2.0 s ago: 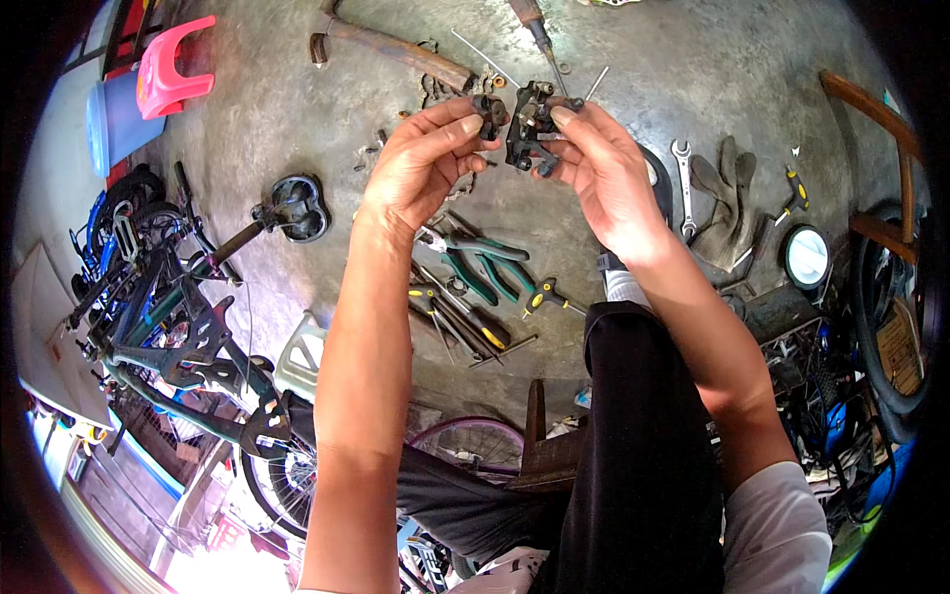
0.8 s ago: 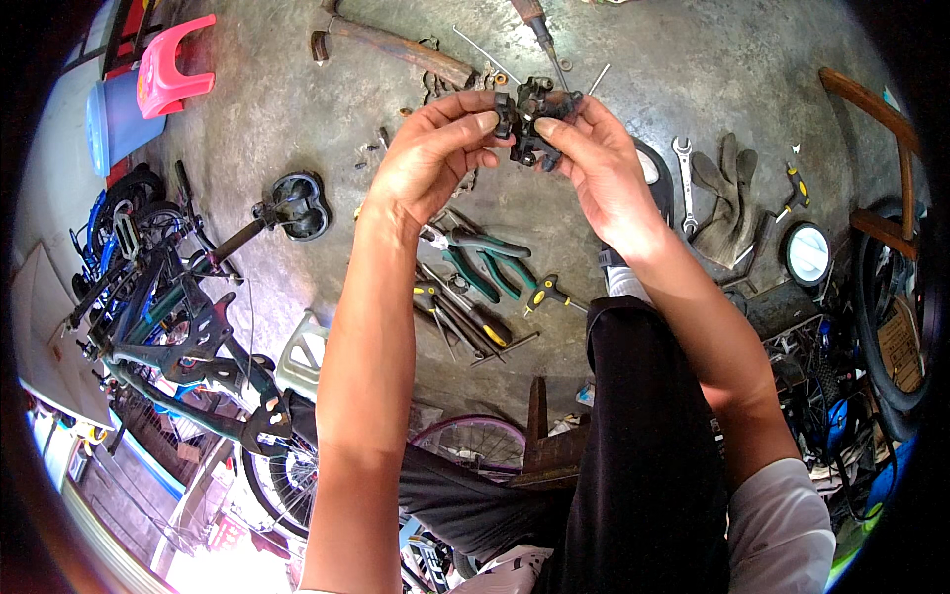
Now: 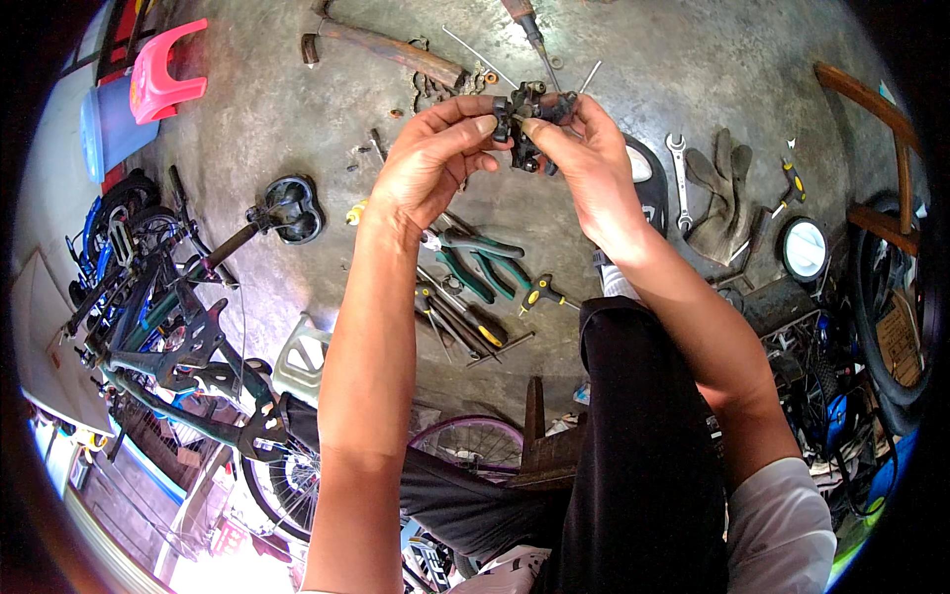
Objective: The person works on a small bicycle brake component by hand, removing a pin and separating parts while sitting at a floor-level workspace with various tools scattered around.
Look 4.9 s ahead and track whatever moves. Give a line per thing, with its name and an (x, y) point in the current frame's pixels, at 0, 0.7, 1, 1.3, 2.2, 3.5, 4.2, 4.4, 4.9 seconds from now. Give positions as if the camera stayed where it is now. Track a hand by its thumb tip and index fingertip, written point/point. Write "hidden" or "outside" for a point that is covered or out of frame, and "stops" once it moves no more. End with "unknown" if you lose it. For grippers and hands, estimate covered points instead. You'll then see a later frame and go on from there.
black brake caliper body: (534, 120) (536, 122) (534, 120) (533, 121) (541, 125) (549, 133) stops
small round black caliper half: (502, 119) (505, 123) (510, 120) (511, 120) (520, 124) (528, 132) stops
left hand: (485, 121)/(498, 105) (491, 123)/(502, 109) (497, 122)/(501, 107) (504, 120)/(501, 105) (521, 135)/(511, 118) (523, 140)/(518, 127) stops
right hand: (531, 125)/(540, 108) (527, 125)/(538, 112) (531, 129)/(538, 110) (540, 129)/(538, 109) (548, 140)/(545, 113) (559, 150)/(551, 123) (564, 145)/(551, 121) (562, 147)/(548, 123) (550, 148)/(547, 122)

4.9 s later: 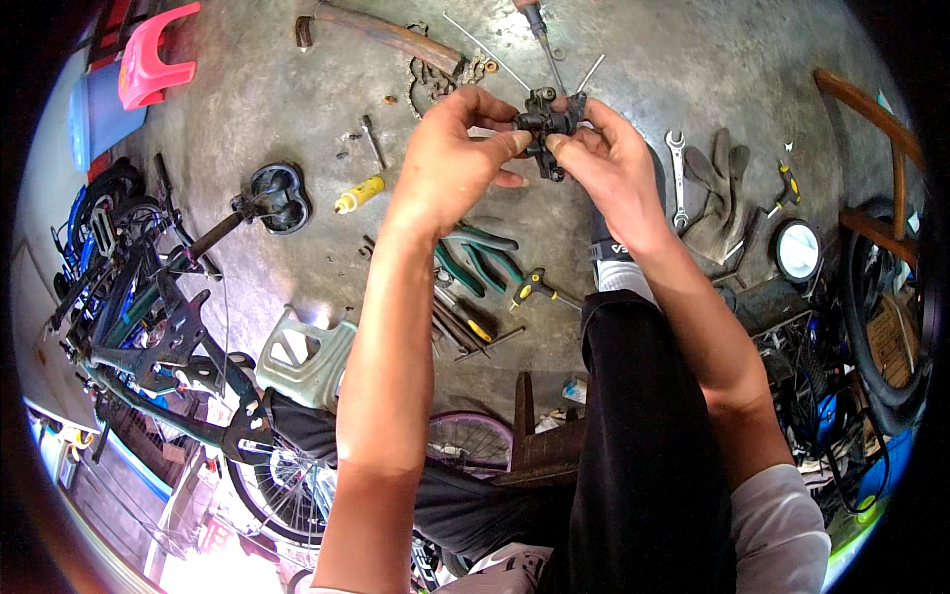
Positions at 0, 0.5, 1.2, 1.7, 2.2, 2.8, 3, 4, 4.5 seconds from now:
black brake caliper body: (548, 125) (549, 129) (541, 130) (542, 129) (542, 136) (547, 142) (546, 142) (553, 144) (553, 146)
small round black caliper half: (525, 125) (526, 127) (509, 136) (512, 140) (519, 138) (525, 135) (524, 136) (526, 160) (518, 163)
left hand: (525, 136)/(512, 118) (528, 140)/(515, 125) (500, 143)/(504, 117) (504, 144)/(501, 119) (516, 144)/(504, 129) (525, 148)/(512, 128) (522, 150)/(509, 131) (515, 180)/(507, 148) (513, 182)/(498, 149)
right hand: (553, 138)/(549, 111) (560, 139)/(552, 118) (543, 143)/(544, 123) (538, 146)/(550, 125) (544, 146)/(542, 128) (562, 146)/(543, 126) (557, 146)/(540, 126) (526, 187)/(563, 116) (545, 190)/(558, 122)

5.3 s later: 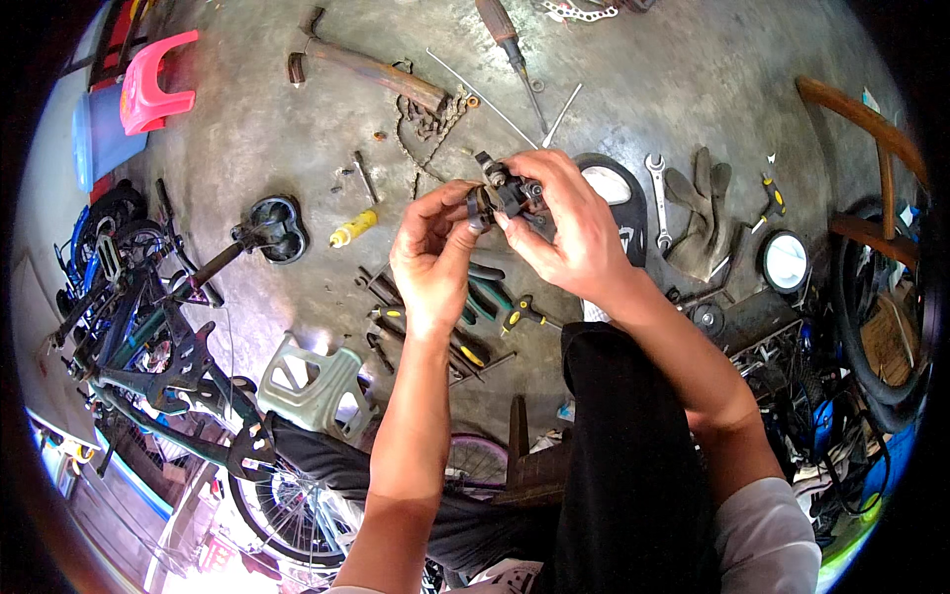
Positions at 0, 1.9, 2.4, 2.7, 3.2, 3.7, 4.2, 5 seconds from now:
black brake caliper body: (509, 190) (518, 186) (516, 185) (519, 184) (523, 186) (539, 177) (578, 164) (570, 168)
small round black caliper half: (478, 208) (487, 200) (491, 199) (489, 200) (479, 196) (483, 190) (504, 191) (492, 201)
left hand: (477, 221)/(460, 193) (489, 222)/(474, 182) (502, 220)/(480, 182) (500, 218)/(478, 184) (491, 215)/(475, 180) (479, 198)/(481, 175) (498, 199)/(494, 181) (502, 194)/(486, 182)
right hand: (510, 221)/(516, 166) (522, 215)/(522, 172) (522, 213)/(520, 168) (523, 210)/(521, 170) (531, 202)/(524, 168) (556, 180)/(538, 159) (594, 169)/(580, 147) (582, 179)/(572, 151)

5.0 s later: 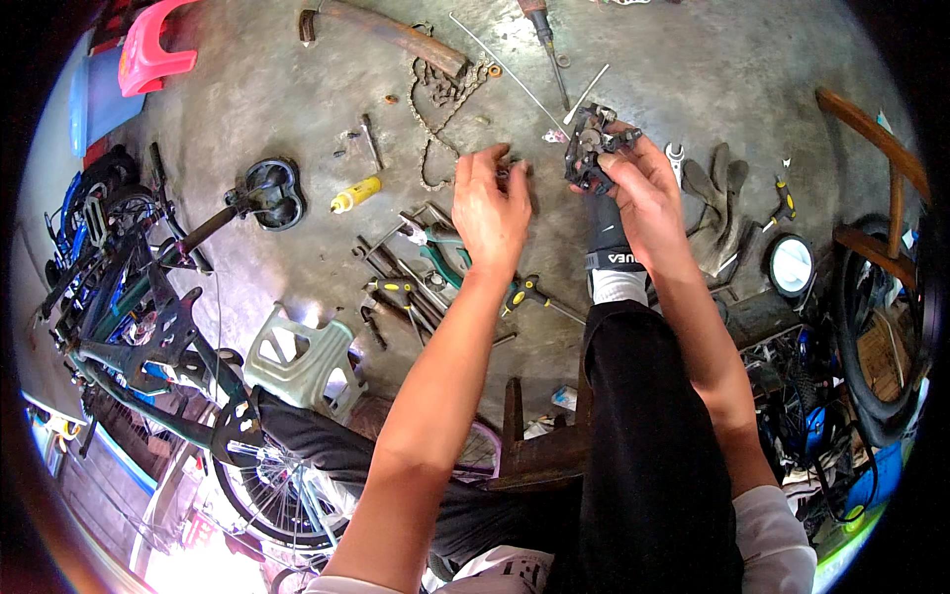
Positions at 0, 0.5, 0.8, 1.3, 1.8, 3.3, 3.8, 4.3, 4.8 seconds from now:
black brake caliper body: (595, 146) (595, 141) (596, 138) (594, 132) (592, 131) (575, 102) stops
left hand: (519, 166)/(503, 153) (569, 146)/(558, 141) (565, 141)/(557, 136) (565, 145)/(565, 134) (569, 137)/(559, 122) (534, 119)/(531, 106) (540, 117)/(540, 101) (542, 119)/(538, 102) (549, 114)/(536, 94)
right hand: (608, 158)/(599, 128) (601, 158)/(597, 128) (594, 159)/(594, 129) (591, 154)/(592, 125) (586, 154)/(595, 123) (568, 138)/(586, 92) (570, 143)/(584, 96) (571, 142)/(583, 90) (568, 143)/(579, 89)

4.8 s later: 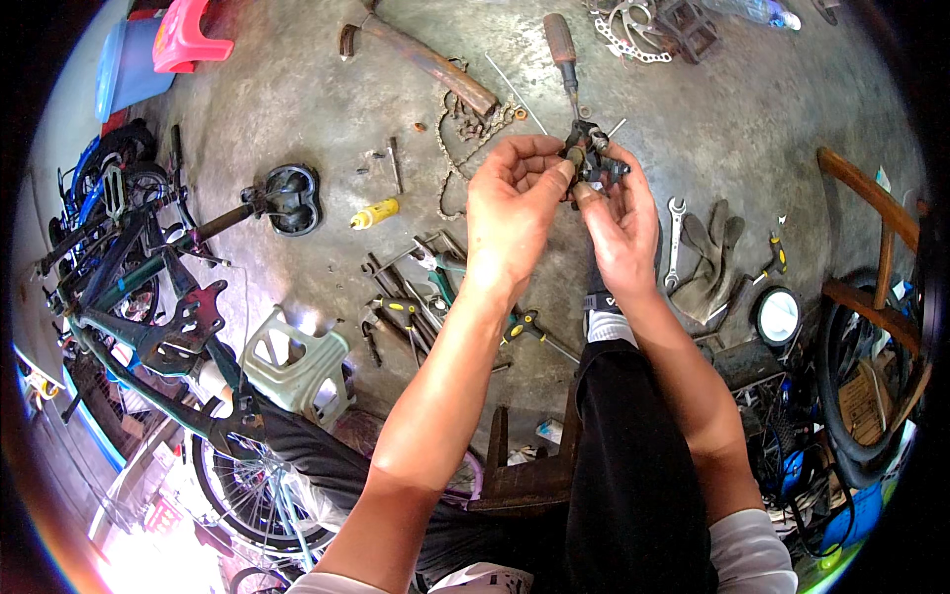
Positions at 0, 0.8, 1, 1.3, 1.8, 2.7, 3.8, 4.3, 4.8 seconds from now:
black brake caliper body: (592, 157) (577, 148) (573, 150) (572, 150) (589, 150) (585, 163) (581, 165) (566, 166) (560, 158)
left hand: (568, 165)/(558, 145) (567, 136)/(562, 135) (561, 132)/(557, 136) (562, 138)/(559, 144) (569, 161)/(563, 159) (548, 185)/(562, 159) (537, 200)/(557, 162) (518, 189)/(551, 156) (517, 162)/(524, 133)
right hand: (581, 193)/(597, 144) (581, 163)/(572, 138) (583, 155)/(564, 141) (583, 152)/(560, 145) (587, 169)/(584, 141) (582, 182)/(586, 150) (574, 179)/(578, 153) (593, 160)/(575, 149) (587, 159)/(574, 138)

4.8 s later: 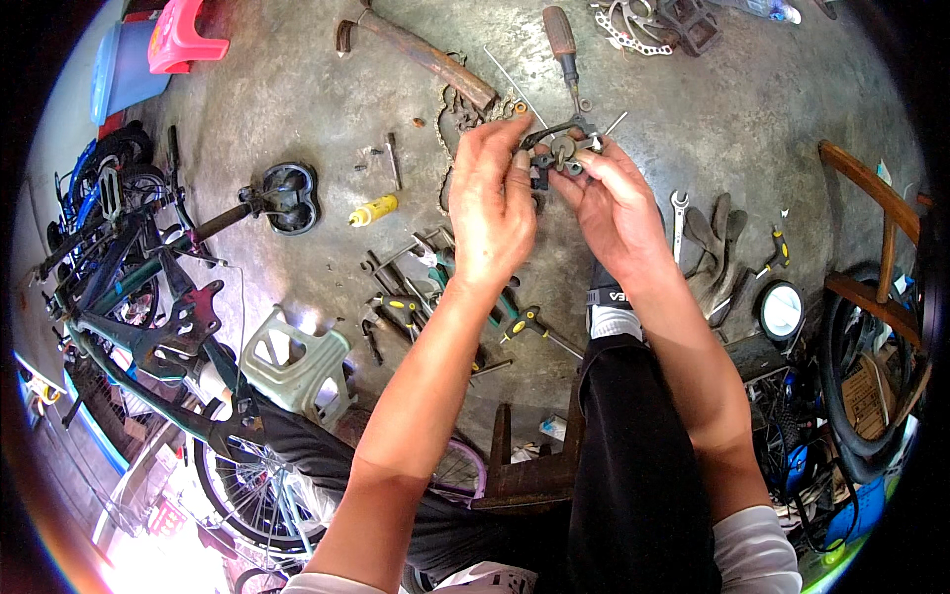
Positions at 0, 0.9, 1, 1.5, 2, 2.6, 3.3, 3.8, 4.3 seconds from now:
black brake caliper body: (561, 151) (555, 155) (556, 156) (566, 162) (582, 166) stops
left hand: (518, 156)/(524, 127) (535, 132)/(538, 118) (539, 134)/(542, 121) (488, 170)/(486, 158) (509, 205)/(498, 199) (509, 201)/(507, 207) (512, 204)/(507, 205) (517, 205)/(512, 203) (518, 206)/(519, 208)
right hand: (589, 152)/(575, 131) (577, 169)/(567, 151) (573, 172)/(565, 154) (589, 175)/(587, 158) (603, 183)/(601, 166) stops

